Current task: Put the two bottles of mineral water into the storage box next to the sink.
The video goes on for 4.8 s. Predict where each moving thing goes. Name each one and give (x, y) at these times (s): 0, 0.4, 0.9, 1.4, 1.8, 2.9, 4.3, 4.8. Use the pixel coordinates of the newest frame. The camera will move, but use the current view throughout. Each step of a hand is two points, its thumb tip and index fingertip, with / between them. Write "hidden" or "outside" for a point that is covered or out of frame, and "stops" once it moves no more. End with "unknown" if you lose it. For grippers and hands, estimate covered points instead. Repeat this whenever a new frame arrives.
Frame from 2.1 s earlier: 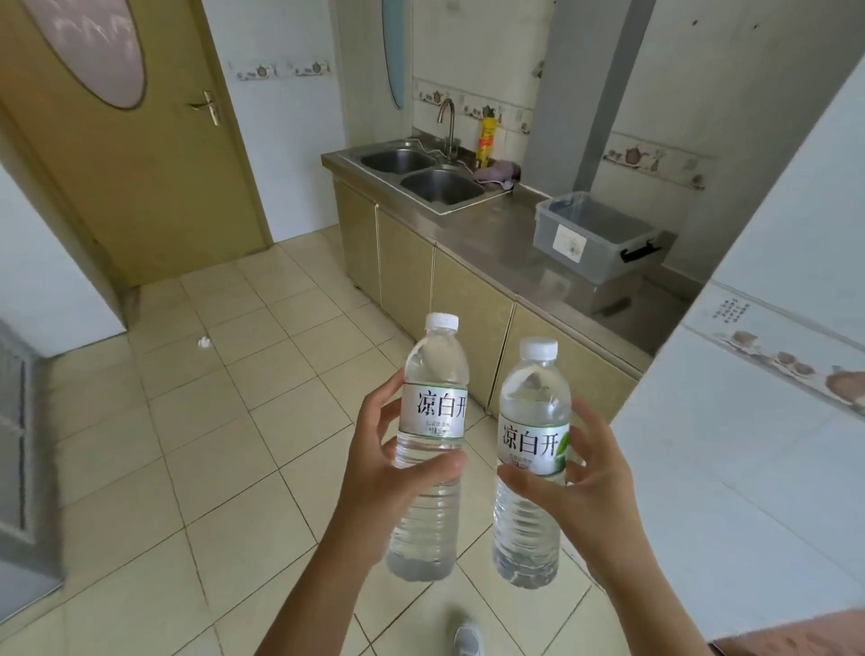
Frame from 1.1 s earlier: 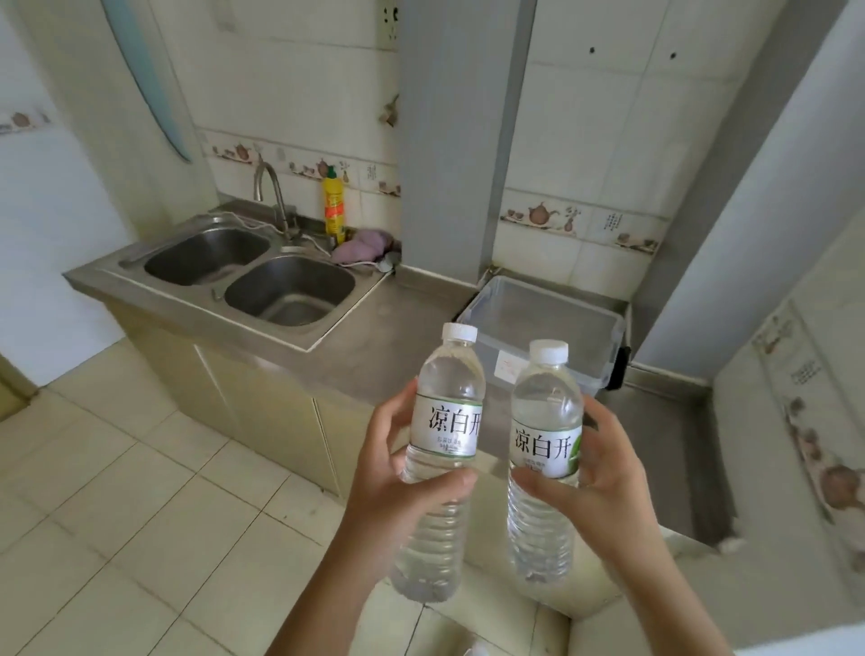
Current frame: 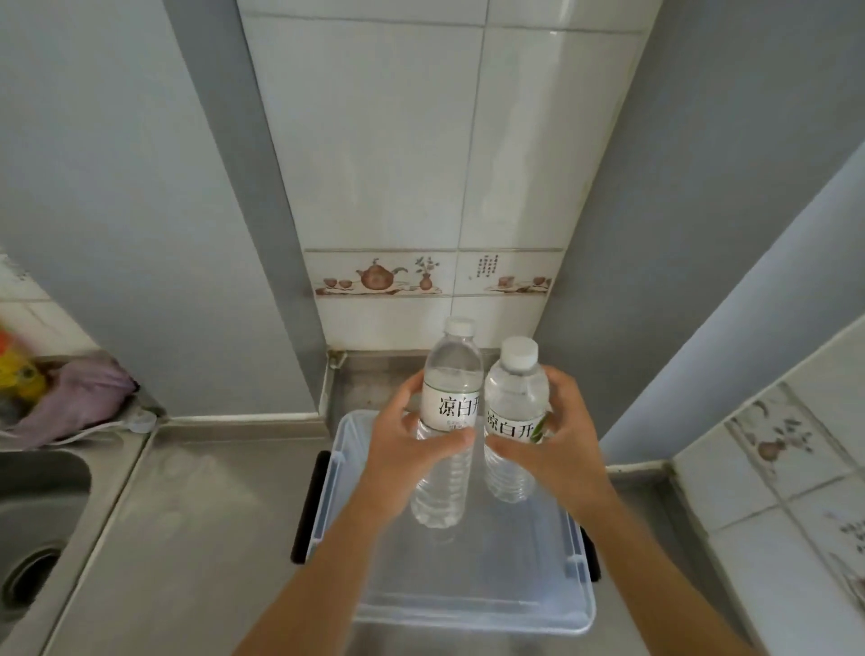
clear water bottle with white cap: (447, 422) (470, 430) (486, 438) (480, 441) (483, 437) (485, 453) (482, 479) (482, 479)
clear water bottle with white cap: (514, 421) (526, 431) (543, 446) (530, 438) (529, 441) (530, 452) (533, 473) (533, 473)
left hand: (476, 442)/(441, 374) (485, 452)/(463, 392) (496, 467)/(480, 413) (504, 464)/(485, 404) (506, 451)/(501, 398) (508, 441)/(504, 406) outside unknown
right hand: (489, 444)/(525, 373) (498, 448)/(535, 392) (510, 465)/(543, 418) (513, 444)/(539, 399) (526, 415)/(533, 387) (532, 433)/(535, 400) outside unknown

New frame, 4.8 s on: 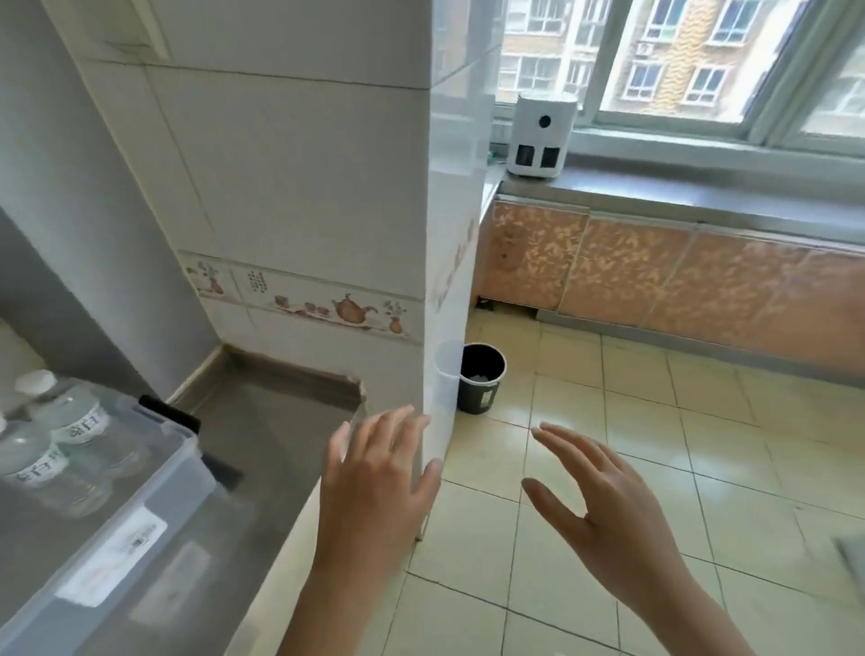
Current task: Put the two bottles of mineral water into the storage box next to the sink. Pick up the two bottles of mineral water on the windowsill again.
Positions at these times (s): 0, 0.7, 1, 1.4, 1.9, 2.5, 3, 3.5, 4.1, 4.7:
left hand: (434, 461)/(422, 425) (805, 385)/(784, 365) (833, 340)/(817, 324) (857, 269)/(854, 258) outside outside outside outside outside outside
right hand: (527, 483)/(531, 435) outside outside outside outside outside outside outside outside outside

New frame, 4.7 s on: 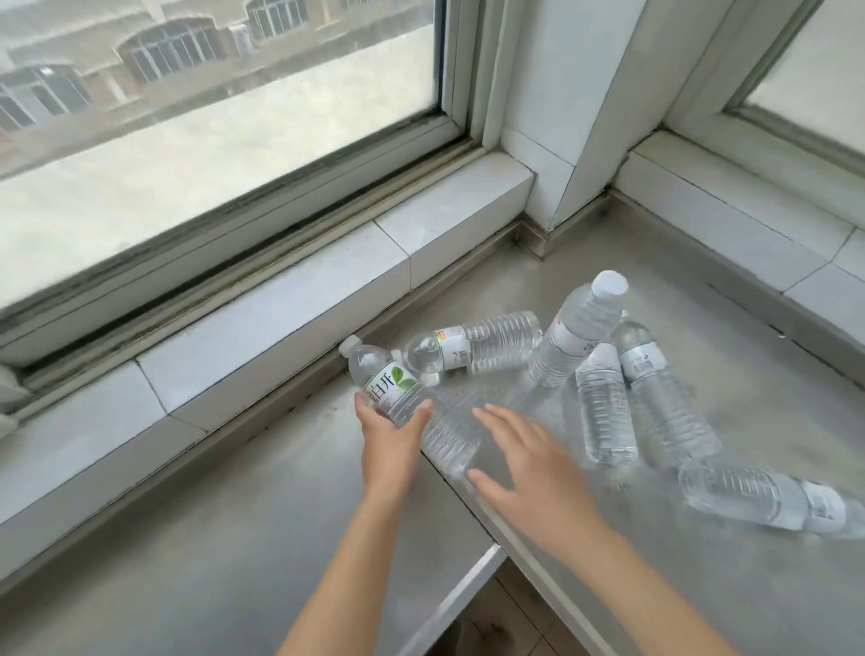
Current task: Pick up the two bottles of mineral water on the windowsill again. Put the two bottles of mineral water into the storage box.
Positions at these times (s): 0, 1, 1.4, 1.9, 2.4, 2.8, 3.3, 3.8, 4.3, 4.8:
clear water bottle with white cap: (409, 403) (468, 373) (495, 374) (490, 374) (475, 382) (477, 461) outside hidden hidden hidden
clear water bottle with white cap: (573, 334) (573, 334) (576, 330) (574, 332) (599, 361) (630, 458) outside hidden hidden hidden
left hand: (436, 397)/(365, 383) (500, 388)/(443, 340) (532, 393)/(473, 337) (526, 394)/(474, 338) (514, 408)/(453, 341) (539, 513)/(439, 405) outside unknown
right hand: (468, 465)/(471, 401) (531, 405)/(556, 373) (568, 372)/(601, 297) (555, 368)/(581, 310) (575, 383)/(602, 331) (603, 485)/(658, 371) outside unknown

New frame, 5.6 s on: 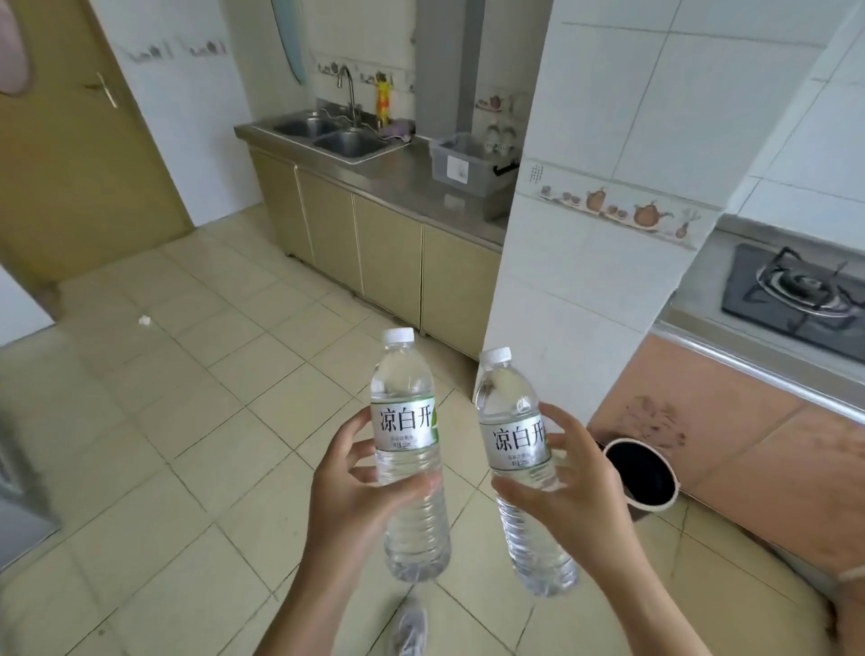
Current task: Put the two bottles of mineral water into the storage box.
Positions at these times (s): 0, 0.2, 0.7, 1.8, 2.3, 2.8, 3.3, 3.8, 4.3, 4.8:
clear water bottle with white cap: (408, 454) (395, 342) (400, 213) (423, 121) (472, 102) (491, 125) (489, 145) (486, 154) stops
clear water bottle with white cap: (523, 471) (486, 359) (453, 222) (453, 130) (494, 120) (507, 132) (503, 146) (502, 159) (500, 149) (496, 151)
left hand: (440, 486)/(383, 409) (418, 353)/(376, 304) (415, 213)/(386, 186) (426, 121)/(420, 106) (474, 105)/(469, 86) (489, 128)/(490, 111) (487, 148)/(488, 133) (484, 157)/(486, 142) (486, 146)/(487, 135) (481, 141)/(495, 128)
right hand: (495, 488)/(534, 407) (461, 364)/(496, 303) (439, 226)/(457, 186) (442, 129)/(459, 109) (483, 116)/(504, 103) (493, 128)/(517, 119) (489, 142)/(510, 135) (487, 155)/(509, 149) (488, 145)/(510, 132) (493, 147)/(503, 123)

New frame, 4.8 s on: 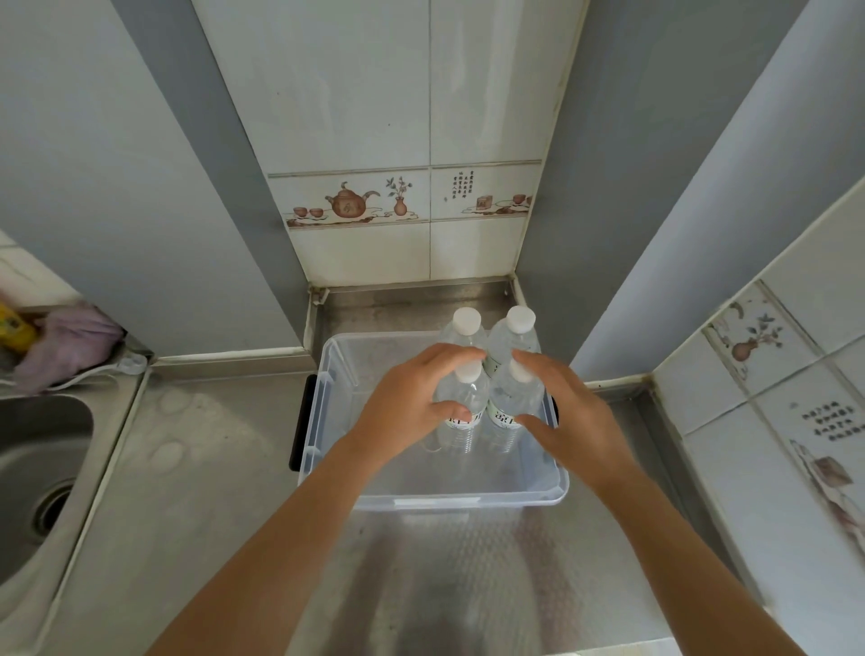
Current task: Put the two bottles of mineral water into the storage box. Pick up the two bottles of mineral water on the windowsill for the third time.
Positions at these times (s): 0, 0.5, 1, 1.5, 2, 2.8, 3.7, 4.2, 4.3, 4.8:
left hand: (470, 418)/(478, 354) (471, 421)/(481, 352) (464, 406)/(472, 362) (469, 405)/(472, 349) (495, 451)/(482, 406) outside unknown
right hand: (514, 420)/(517, 352) (506, 428)/(517, 354) (518, 423)/(526, 358) (522, 432)/(529, 365) (572, 514)/(570, 469) outside unknown

